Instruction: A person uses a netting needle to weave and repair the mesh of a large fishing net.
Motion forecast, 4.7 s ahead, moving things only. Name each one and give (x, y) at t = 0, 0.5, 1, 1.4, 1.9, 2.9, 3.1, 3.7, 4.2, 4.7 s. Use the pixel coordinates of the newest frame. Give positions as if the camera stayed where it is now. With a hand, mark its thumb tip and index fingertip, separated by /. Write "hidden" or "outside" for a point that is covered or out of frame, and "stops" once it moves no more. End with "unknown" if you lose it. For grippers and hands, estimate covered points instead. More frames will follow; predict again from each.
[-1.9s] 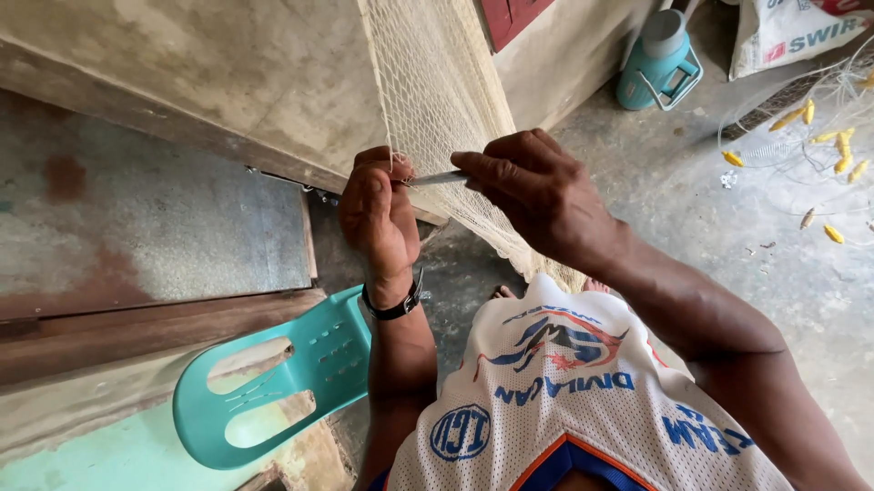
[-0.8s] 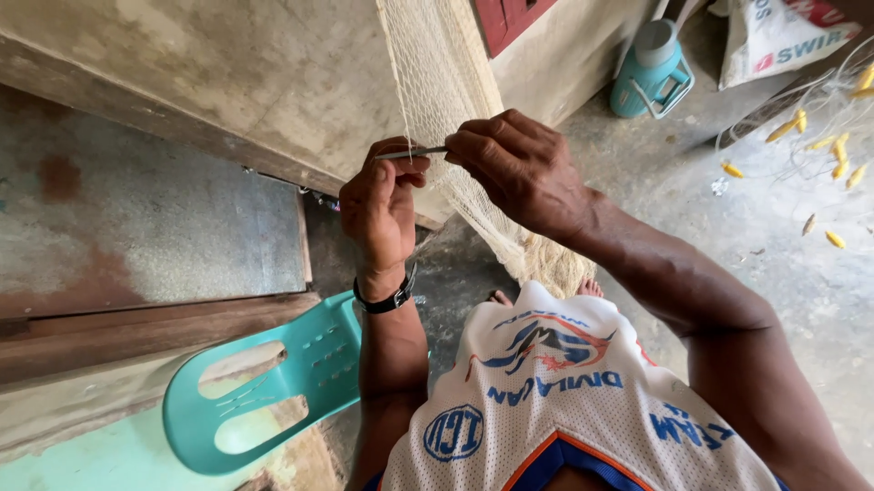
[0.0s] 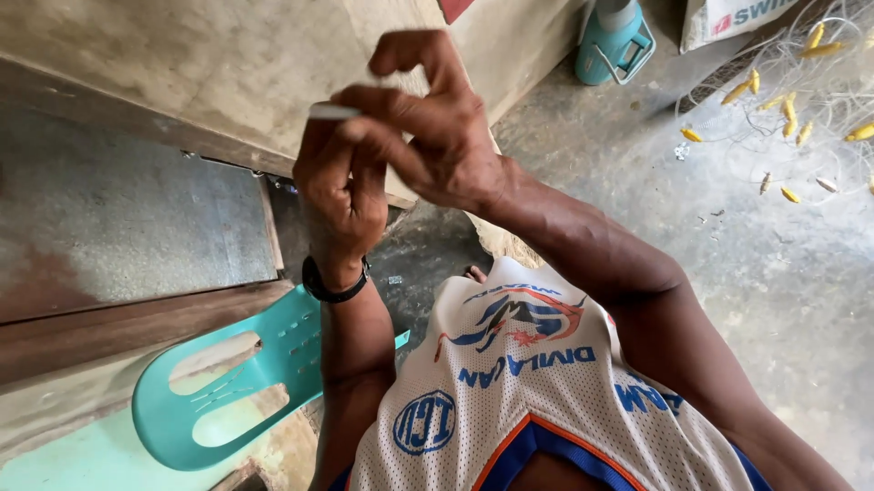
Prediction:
gray netting needle: (336, 112) (487, 161) (400, 145) (388, 119) (380, 135) (289, 124) (241, 124) (355, 127) (386, 140) (372, 155)
cream fishing net: (389, 20) (416, 94) (401, 73) (383, 58) (380, 65) (442, 173) (469, 181) (433, 178) (381, 66) (365, 73)
left hand: (373, 139)/(377, 125) (342, 133)/(383, 147) (325, 144)/(363, 158) (319, 143)/(352, 171) (300, 149)/(337, 162) (335, 149)/(366, 172) (350, 141)/(386, 172) (334, 150)/(363, 188) (329, 158)/(356, 193) (313, 168)/(339, 198)
right hand: (353, 128)/(340, 93) (509, 166)/(459, 160) (417, 145)/(418, 121) (407, 112)/(428, 94) (398, 129)/(415, 109) (332, 102)/(355, 86) (303, 106)/(300, 81) (402, 121)/(396, 100) (407, 132)/(434, 103) (394, 148)/(420, 120)

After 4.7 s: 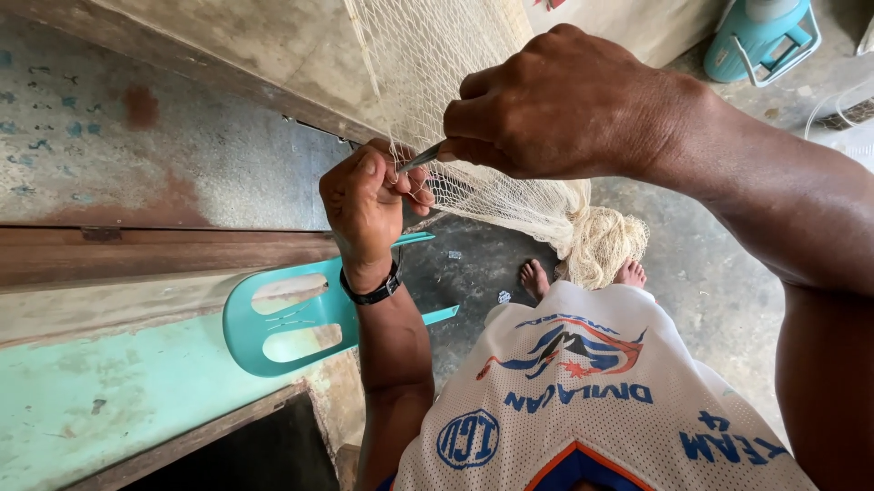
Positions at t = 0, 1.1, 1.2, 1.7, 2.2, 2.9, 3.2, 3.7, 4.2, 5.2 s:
gray netting needle: (426, 155) (440, 239) (450, 238) (491, 231) (468, 305) (472, 355) (441, 359) (484, 372) (534, 369) (611, 265)
cream fishing net: (437, 75) (483, 115) (487, 104) (474, 97) (480, 103) (479, 106) (488, 105) (503, 95) (521, 84) (470, 118)
left hand: (374, 158)/(394, 187) (407, 129)/(426, 162) (402, 125)/(420, 159) (392, 131)/(411, 161) (394, 142)/(419, 166) (410, 111)/(416, 154) (410, 101)/(421, 144) (426, 106)/(430, 94) (478, 108)/(482, 108) (388, 143)/(393, 142)
right hand: (447, 153)/(479, 128) (431, 321)/(405, 343) (453, 371)/(443, 385) (479, 247)/(469, 229) (465, 304)/(449, 300) (464, 345)/(449, 332) (446, 339)/(438, 330) (473, 356)/(457, 347) (515, 347)/(498, 340) (576, 258)/(569, 252)

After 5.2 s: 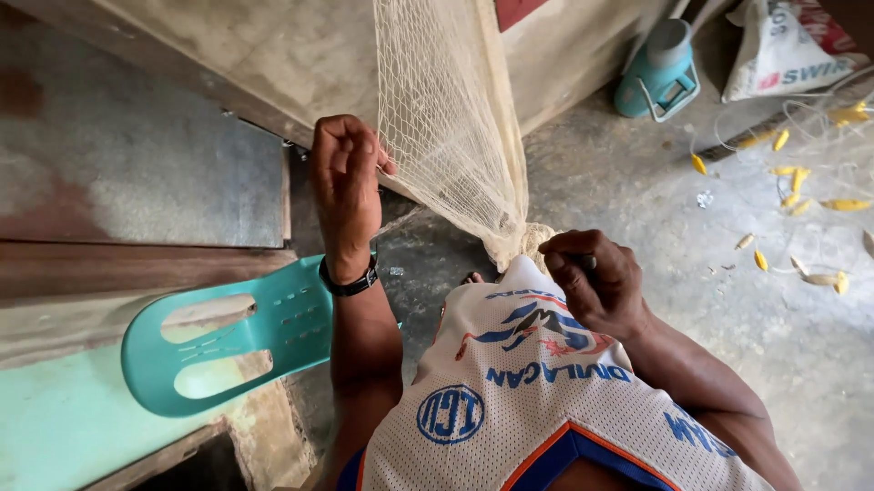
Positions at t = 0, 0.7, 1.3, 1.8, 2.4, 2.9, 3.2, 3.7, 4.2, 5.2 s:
gray netting needle: (587, 262) (528, 249) (459, 229) (375, 168) (380, 160) (383, 164) (381, 158) (384, 149) (523, 167) (344, 312)
cream fishing net: (453, 116) (415, 127) (406, 128) (397, 115) (405, 109) (402, 103) (401, 104) (420, 91) (422, 127) (412, 141)
left hand: (367, 136)/(370, 136) (314, 142)/(315, 140) (298, 144)/(298, 141) (303, 160)/(303, 156) (317, 151)/(317, 145) (317, 150)/(317, 144) (322, 152)/(322, 146) (357, 156)/(343, 146) (382, 160)/(374, 158) (328, 170)/(311, 161)
right hand: (553, 257)/(547, 251) (507, 248)/(501, 242) (478, 241)/(454, 201) (399, 179)/(383, 162) (404, 176)/(389, 155) (407, 181)/(397, 170) (402, 176)/(389, 164) (399, 164)/(395, 125) (539, 168)/(522, 153) (352, 331)/(325, 317)

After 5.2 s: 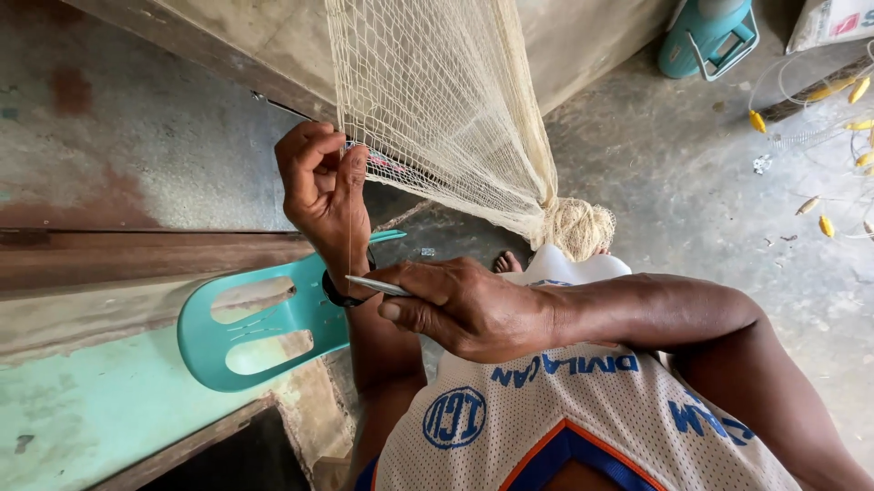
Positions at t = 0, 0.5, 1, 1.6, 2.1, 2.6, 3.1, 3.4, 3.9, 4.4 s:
gray netting needle: (382, 286) (372, 293) (368, 275) (438, 93) (400, 82) (518, 161) (443, 104) (428, 145) (422, 233) hidden
cream fishing net: (444, 109) (458, 110) (464, 98) (460, 43) (485, 12) (459, 99) (475, 136) (455, 69) (473, 83) (486, 85)
left hand: (360, 145)/(342, 136) (370, 145)/(362, 138) (363, 126)/(359, 124) (390, 112)/(393, 117) (425, 104)/(422, 94) (424, 97)/(434, 104) (424, 89)/(424, 99) (423, 101)/(426, 101) (424, 113)/(430, 115) (413, 110)/(415, 112)
right hand: (391, 305)/(364, 291) (372, 317)/(341, 307) (383, 300)/(364, 299) (456, 94)/(462, 79) (447, 88)/(427, 49) (490, 128)/(488, 108) (460, 60)/(460, 80) (454, 143)/(446, 133) (448, 257)/(424, 200) (632, 124)/(625, 130)

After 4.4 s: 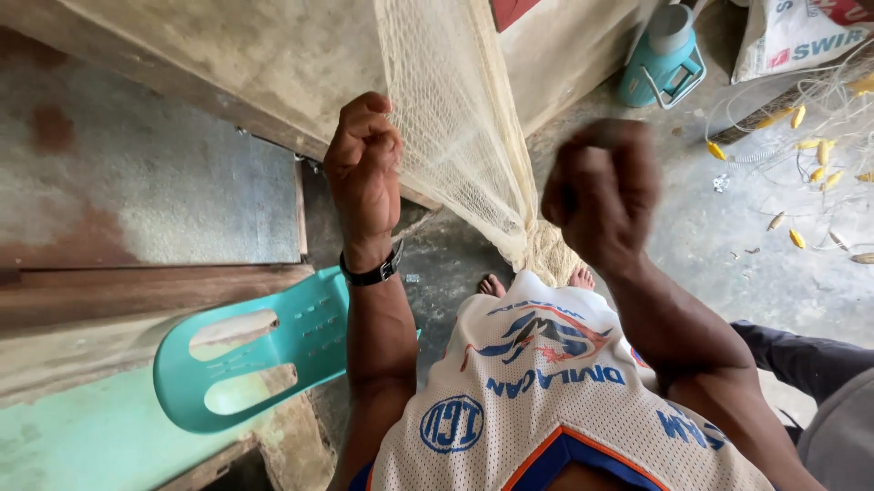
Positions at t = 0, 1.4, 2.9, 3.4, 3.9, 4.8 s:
gray netting needle: hidden (389, 370) (375, 349) (434, 146) (406, 157) (392, 224)
cream fishing net: (457, 116) (440, 118) (455, 107) (434, 102) (425, 80) (448, 82)
left hand: (391, 140)/(393, 142) (394, 183)/(390, 173) (400, 170)/(397, 149) (354, 166)/(386, 146) (356, 176)/(398, 154) (385, 171)/(423, 135)
right hand: (588, 147)/(582, 153) (406, 356)/(385, 338) (404, 347)/(370, 319) (470, 138)/(458, 120) (437, 141)/(433, 128) (398, 243)/(378, 244)

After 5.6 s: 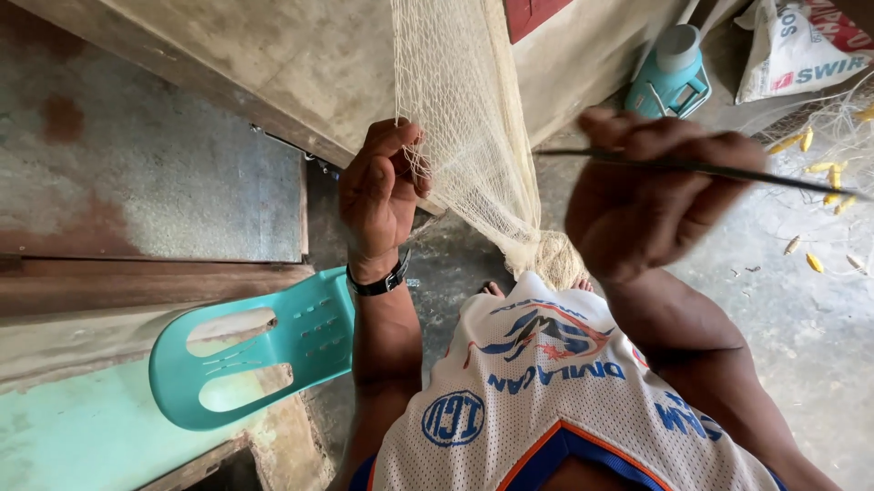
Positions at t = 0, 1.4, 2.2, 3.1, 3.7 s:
gray netting needle: (696, 168) (439, 164) hidden (515, 195) (533, 185)
cream fishing net: (462, 109) (459, 88) (472, 102) (468, 109) (463, 110)
left hand: (382, 164)/(410, 132) (394, 172)/(433, 140) (399, 159)/(429, 124) (426, 175)/(433, 140) (425, 171)/(433, 151)
right hand: (689, 171)/(710, 146) (461, 174)/(453, 143) (501, 309)/(493, 327) (474, 212)/(464, 208) (483, 207)/(471, 198)

